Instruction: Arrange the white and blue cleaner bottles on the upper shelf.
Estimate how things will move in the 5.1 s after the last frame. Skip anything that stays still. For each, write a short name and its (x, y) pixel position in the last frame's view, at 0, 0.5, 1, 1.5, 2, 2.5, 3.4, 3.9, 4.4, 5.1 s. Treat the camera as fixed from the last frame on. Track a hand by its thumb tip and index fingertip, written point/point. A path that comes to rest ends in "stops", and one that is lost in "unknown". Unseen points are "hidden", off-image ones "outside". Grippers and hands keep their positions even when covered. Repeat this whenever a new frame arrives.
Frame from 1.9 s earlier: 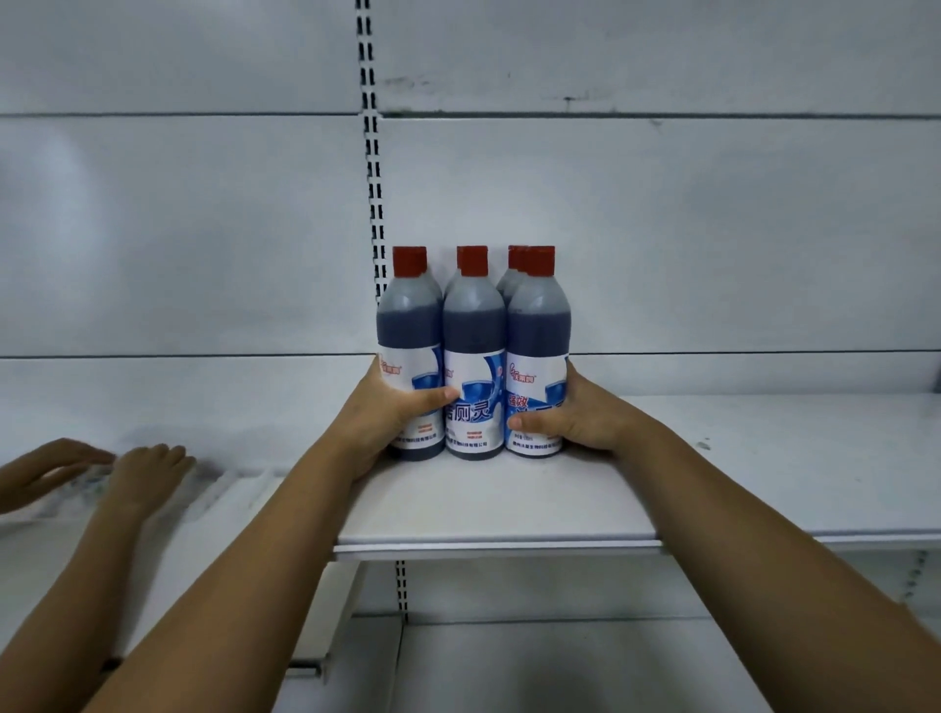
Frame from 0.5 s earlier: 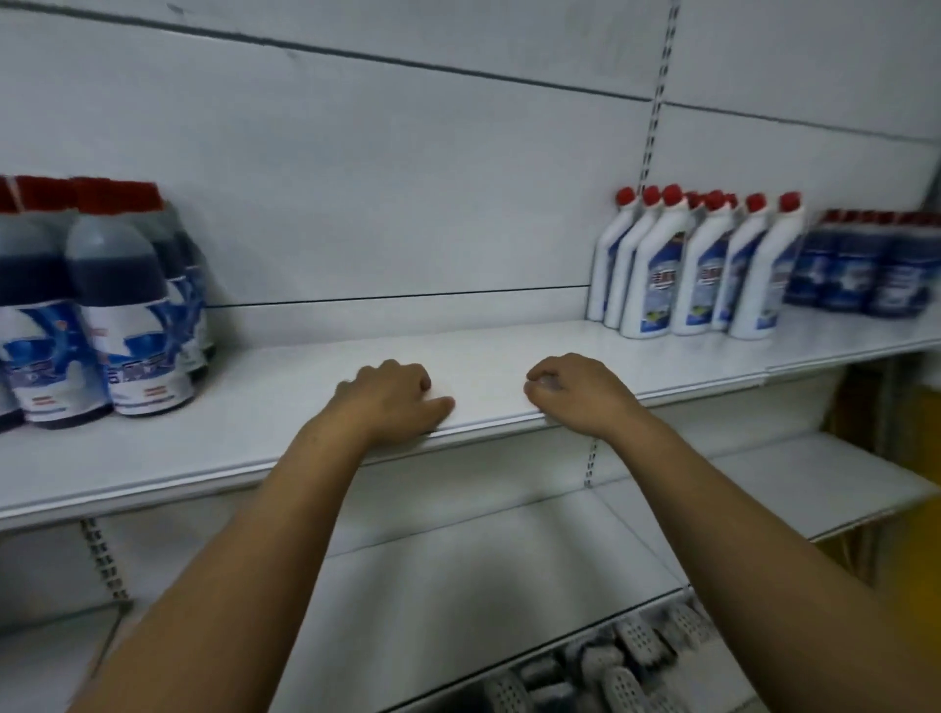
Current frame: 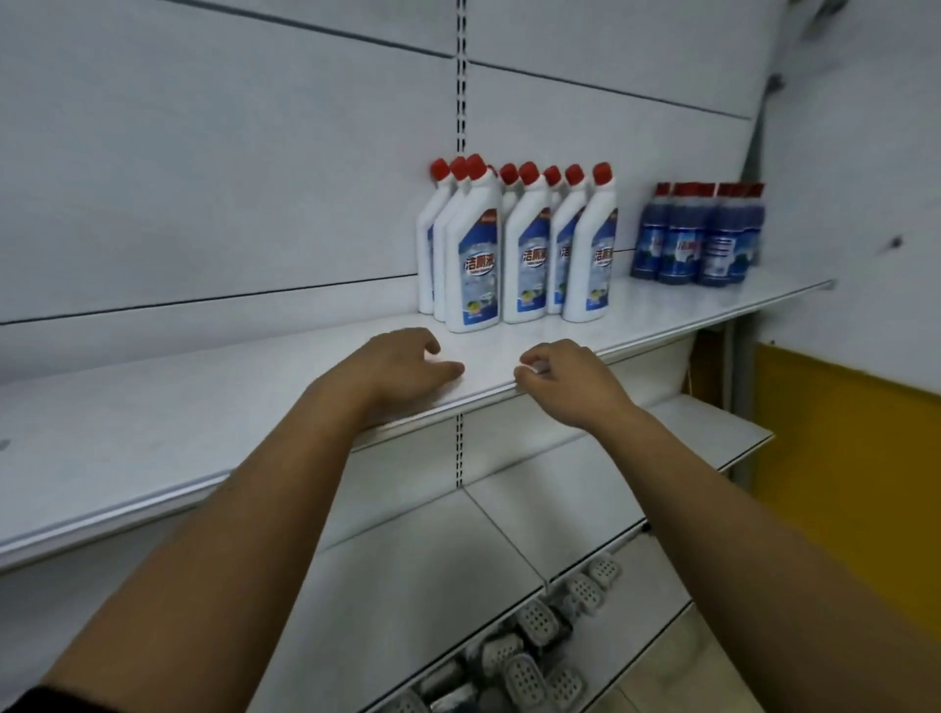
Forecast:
left hand: (462, 366)/(437, 350) (505, 276)/(445, 258) (507, 291)/(482, 274) (506, 298)/(486, 275) (506, 295)/(486, 274) (499, 310)/(484, 280) (486, 328)/(438, 338) (557, 330)/(520, 310) (565, 333)/(526, 317) (692, 315)/(672, 314)
right hand: (516, 370)/(519, 362) (587, 298)/(627, 263) (583, 301)/(570, 261) (589, 300)/(569, 266) (579, 309)/(571, 265) (587, 304)/(564, 280) (583, 307)/(569, 297) (610, 316)/(602, 311) (609, 317)/(596, 314) (722, 300)/(710, 303)

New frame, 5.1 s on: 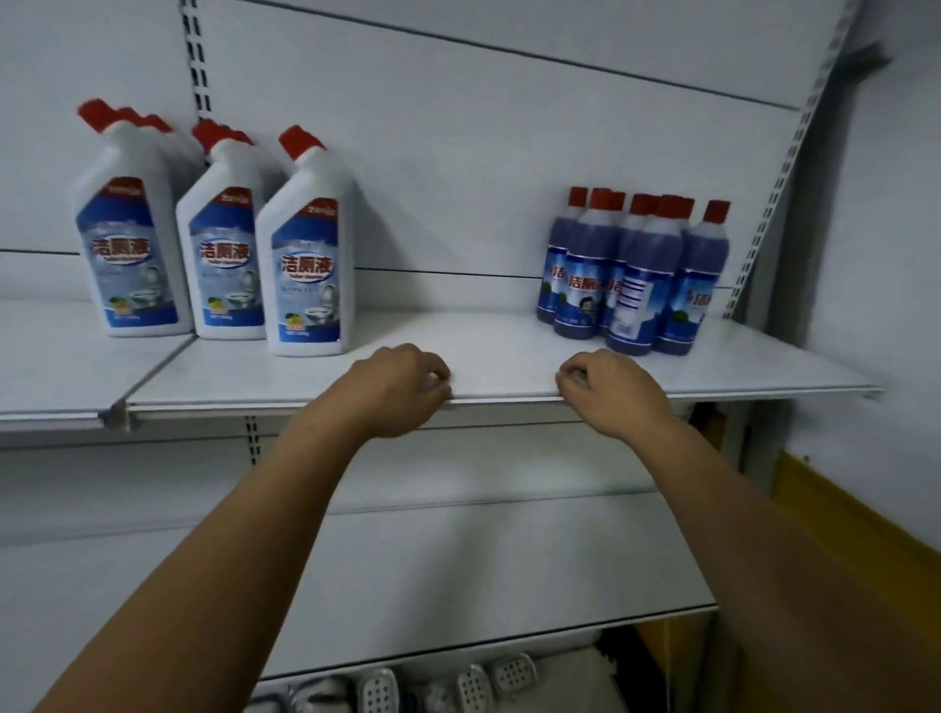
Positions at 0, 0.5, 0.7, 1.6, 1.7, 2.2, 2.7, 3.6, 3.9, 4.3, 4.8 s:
blue cleaner bottle with red cap: (644, 281) (644, 281) (644, 281) (641, 280) (639, 279) (640, 279) (639, 279) (631, 280) stops
left hand: (449, 385)/(447, 377) (592, 380)/(556, 329) (634, 358)/(576, 301) (675, 311)/(621, 279) (665, 311)/(621, 281) (655, 317)/(624, 283) (648, 321)/(625, 282) (652, 334)/(583, 280) (652, 333)/(584, 279) (646, 334)/(580, 279) (637, 330)/(605, 295)
right hand: (561, 373)/(561, 375) (698, 375)/(711, 367) (695, 352)/(720, 336) (668, 318)/(682, 297) (670, 319)/(683, 297) (672, 319)/(687, 297) (672, 328)/(687, 299) (660, 344)/(652, 302) (655, 341)/(650, 300) (649, 339)/(646, 300) (657, 332)/(670, 302)

